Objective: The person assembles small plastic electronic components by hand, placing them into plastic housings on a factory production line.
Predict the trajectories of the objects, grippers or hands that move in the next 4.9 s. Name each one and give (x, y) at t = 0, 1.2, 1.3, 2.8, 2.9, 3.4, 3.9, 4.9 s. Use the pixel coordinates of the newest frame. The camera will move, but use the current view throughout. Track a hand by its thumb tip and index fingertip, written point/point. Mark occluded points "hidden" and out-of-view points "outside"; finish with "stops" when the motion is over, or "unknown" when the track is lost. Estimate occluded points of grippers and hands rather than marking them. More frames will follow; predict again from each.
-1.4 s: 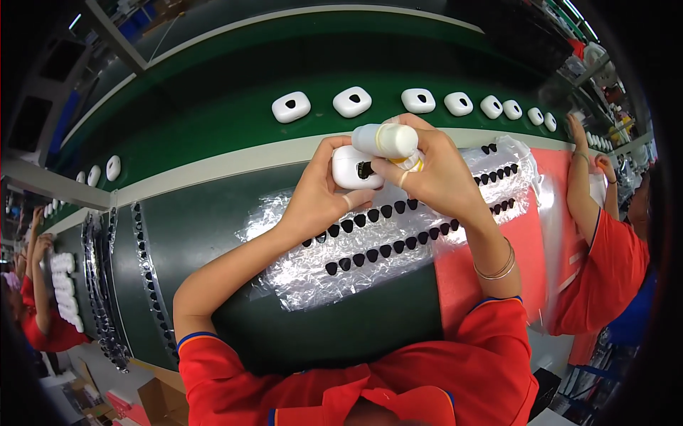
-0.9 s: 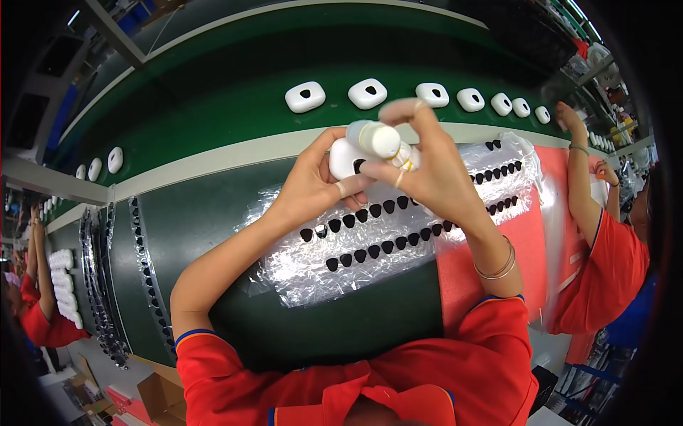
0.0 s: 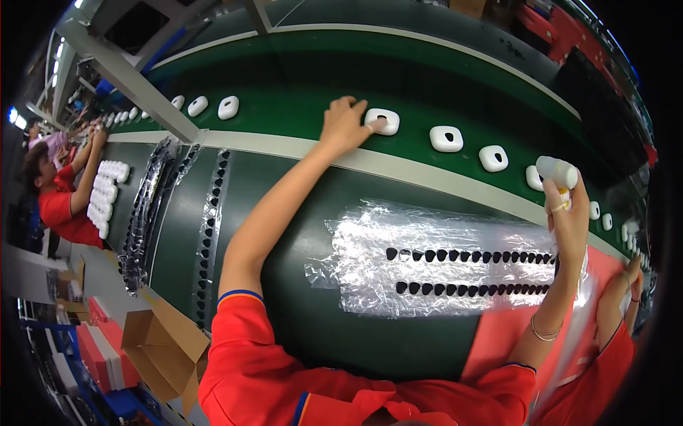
white-headed mallet with black handle: (559, 186) (507, 204) (502, 205) (567, 203) (564, 214) (577, 191) (540, 194) (494, 207)
white rounded plastic housing: (382, 121) (468, 140) stops
white rounded plastic housing: hidden (464, 203) (461, 204) (392, 123) (390, 123) (452, 143) stops
white rounded plastic housing: (228, 108) (228, 108) (228, 108) (228, 108) (228, 108) (235, 102) (346, 105) (481, 205)
left hand: (378, 117)/(358, 98) (461, 226)/(473, 185) (461, 227)/(473, 186) (361, 116)/(353, 94) (364, 113)/(355, 92) (252, 103)/(226, 89) (351, 94)/(336, 86) (473, 232)/(470, 180)
right hand: (547, 184)/(553, 171) (491, 207)/(493, 188) (487, 210)/(489, 190) (554, 220)/(564, 218) (553, 224)/(562, 222) (570, 196)/(571, 198) (519, 198)/(522, 185) (479, 210)/(484, 191)

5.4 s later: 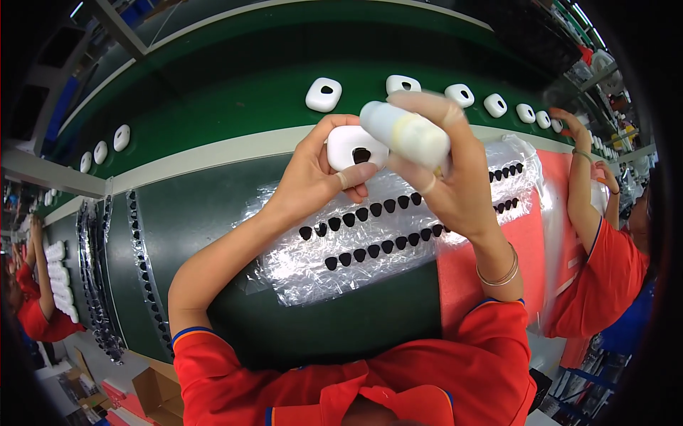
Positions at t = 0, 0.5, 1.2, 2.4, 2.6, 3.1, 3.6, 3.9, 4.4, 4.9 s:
white-headed mallet with black handle: (416, 144) (428, 125) (329, 187) (380, 123) (372, 126) (353, 146) (345, 136) (346, 238) (354, 302) (360, 297)
white rounded plastic housing: (356, 149) (335, 130) (408, 99) stops
white rounded plastic housing: (122, 137) (122, 137) (122, 137) (237, 92) (313, 143) (320, 158) (304, 138) (243, 85) (263, 70) (263, 70)
left hand: (372, 168)/(364, 127) (344, 145)/(332, 112) (295, 282)/(299, 259) (244, 105)/(228, 81) (324, 165)/(313, 114) (336, 185)/(326, 136) (315, 158)/(306, 122) (236, 90)/(216, 82) (141, 185)/(123, 184) (137, 160)/(134, 148)
right hand: (387, 157)/(393, 106) (405, 140)/(413, 102) (318, 217)/(324, 195) (346, 150)/(341, 126) (341, 146)/(337, 120) (334, 165)/(334, 133) (327, 167)/(316, 126) (350, 263)/(323, 220) (363, 324)/(332, 300) (346, 298)/(318, 243)

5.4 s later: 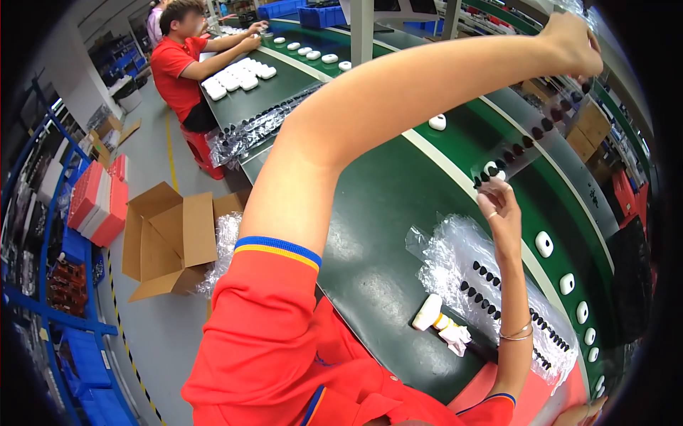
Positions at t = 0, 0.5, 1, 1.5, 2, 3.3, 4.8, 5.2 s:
white-headed mallet with black handle: (446, 327) (446, 327) (446, 327) (446, 327) (446, 327) (445, 307) (507, 202) (541, 211)
clear plastic strip of black inserts: (537, 132) (561, 211) (531, 275) (527, 279) (523, 284) (515, 287) stops
white rounded plastic housing: (437, 121) (437, 121) (437, 121) (437, 121) (437, 121) (437, 121) (483, 161) (524, 180)
left hand: (588, 59)/(588, 54) (486, 50)/(490, 50) (468, 199)/(469, 187) (469, 222)/(474, 208) (467, 230)/(473, 217) (445, 242)/(459, 232) (485, 174)/(484, 150) (511, 190)/(518, 174)
right hand: (480, 201)/(488, 185) (560, 291)/(557, 270) (574, 324)/(577, 312) (577, 332)/(580, 318) (575, 336)/(578, 321) (452, 321)/(453, 299) (507, 218)/(512, 213) (532, 216)/(538, 213)

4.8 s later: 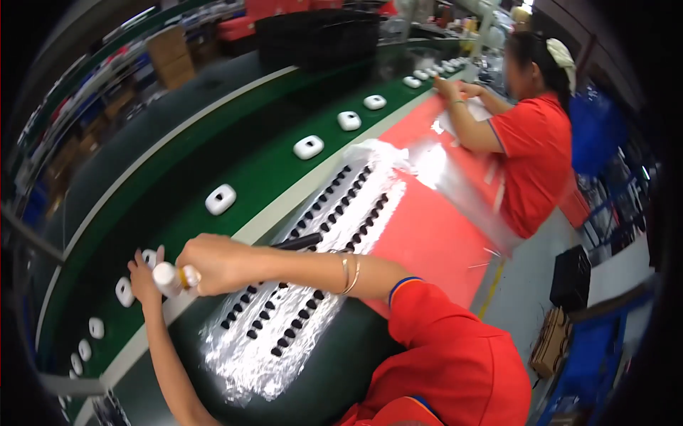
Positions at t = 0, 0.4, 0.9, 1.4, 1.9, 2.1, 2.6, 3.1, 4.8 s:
white-headed mallet with black handle: (186, 277) (200, 221) (215, 209) (211, 213) (203, 209) (214, 255) (215, 246) (228, 293) (198, 242)
white rounded plastic housing: (149, 259) (162, 242) (182, 255) (183, 254) (185, 240) (179, 245) (161, 266) stops
white rounded plastic housing: (125, 291) (125, 291) (125, 291) (125, 291) (125, 291) (125, 291) (125, 291) (125, 291) (170, 293)
left hand: (165, 252)/(142, 244) (176, 251)/(162, 225) (221, 253)/(198, 224) (215, 248)/(203, 223) (207, 237)/(192, 221) (183, 238)/(170, 228) (205, 319)/(203, 310) (238, 355)/(235, 343) (212, 278)/(199, 256)
right hand: (203, 285)/(198, 271) (203, 245)/(201, 228) (207, 237)/(204, 219) (200, 236)/(196, 212) (192, 242)/(190, 218) (209, 284)/(207, 264) (192, 247)/(220, 274) (227, 317)/(230, 296) (191, 264)/(180, 238)

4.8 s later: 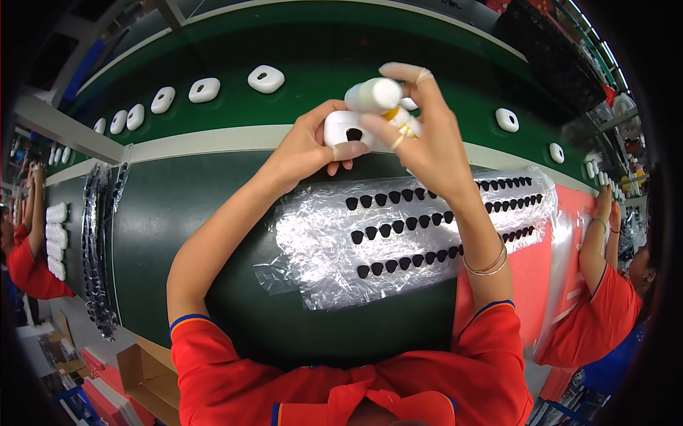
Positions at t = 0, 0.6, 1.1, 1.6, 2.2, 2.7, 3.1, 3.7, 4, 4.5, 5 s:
white-headed mallet with black handle: (388, 108) (390, 126) (362, 172) (401, 109) (387, 121) (393, 112) (383, 108) (426, 122) (421, 125) (412, 140) (389, 160)
white rounded plastic housing: (348, 130) (332, 110) (492, 124) stops
white rounded plastic housing: (266, 79) (266, 79) (266, 79) (329, 91) (361, 134) (367, 125) (341, 120) (362, 98) (370, 88) (455, 101) (455, 101)
white rounded plastic housing: (204, 89) (204, 89) (204, 89) (204, 89) (204, 89) (204, 89) (204, 89) (204, 89) (204, 89) (204, 89) (345, 93)
left hand: (370, 152)/(365, 120) (345, 127)/(336, 92) (308, 162)/(314, 102) (350, 117)/(329, 84) (393, 168)/(359, 110) (379, 145)/(365, 106) (367, 137)/(360, 105) (364, 115)/(351, 82) (362, 102)/(353, 73) (325, 93)/(320, 54) (352, 116)/(342, 76)
right hand: (371, 122)/(377, 88) (367, 148)/(378, 125) (359, 192)/(368, 181) (381, 131)/(383, 117) (376, 137)/(376, 114) (382, 125)/(390, 98) (371, 121)/(374, 100) (400, 135)/(409, 106) (400, 138)/(413, 113) (394, 167)/(405, 149) (382, 181)/(383, 169)

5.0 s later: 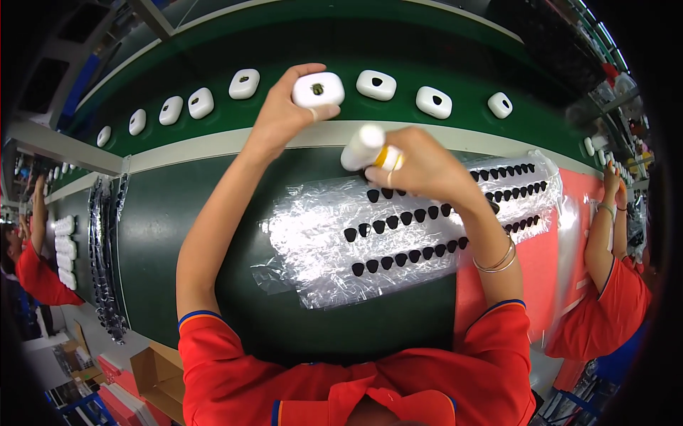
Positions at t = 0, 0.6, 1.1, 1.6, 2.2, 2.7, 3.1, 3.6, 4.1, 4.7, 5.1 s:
white-headed mallet with black handle: (378, 153) (406, 119) (385, 126) (399, 163) (432, 137) (436, 133) (437, 134) (430, 133) (396, 171) (451, 121) (437, 130)
white rounded plastic housing: (318, 91) (375, 132) (355, 122) (392, 82) stops
white rounded plastic housing: (243, 83) (243, 83) (243, 83) (243, 83) (364, 81) (412, 129) (414, 133) (391, 120) (384, 90) stops
white rounded plastic housing: (201, 102) (201, 102) (201, 102) (201, 102) (201, 102) (201, 102) (201, 102) (201, 102) (297, 85) (406, 125) (415, 139)
left hand: (337, 111)/(325, 71) (393, 159)/(384, 115) (379, 142)/(375, 105) (331, 80)/(313, 52) (372, 109)/(363, 68) (416, 162)/(416, 115) (417, 162)/(417, 116) (400, 142)/(398, 106) (303, 75)/(296, 51) (410, 149)/(403, 106) (422, 164)/(416, 122)
right hand: (371, 175)/(373, 162) (392, 140)/(392, 116) (374, 144)/(376, 112) (381, 182)/(394, 164) (414, 157)/(412, 134) (419, 146)/(425, 119) (422, 147)/(428, 117) (414, 146)/(414, 115) (384, 191)/(406, 175) (425, 135)/(429, 117) (420, 145)/(425, 119)

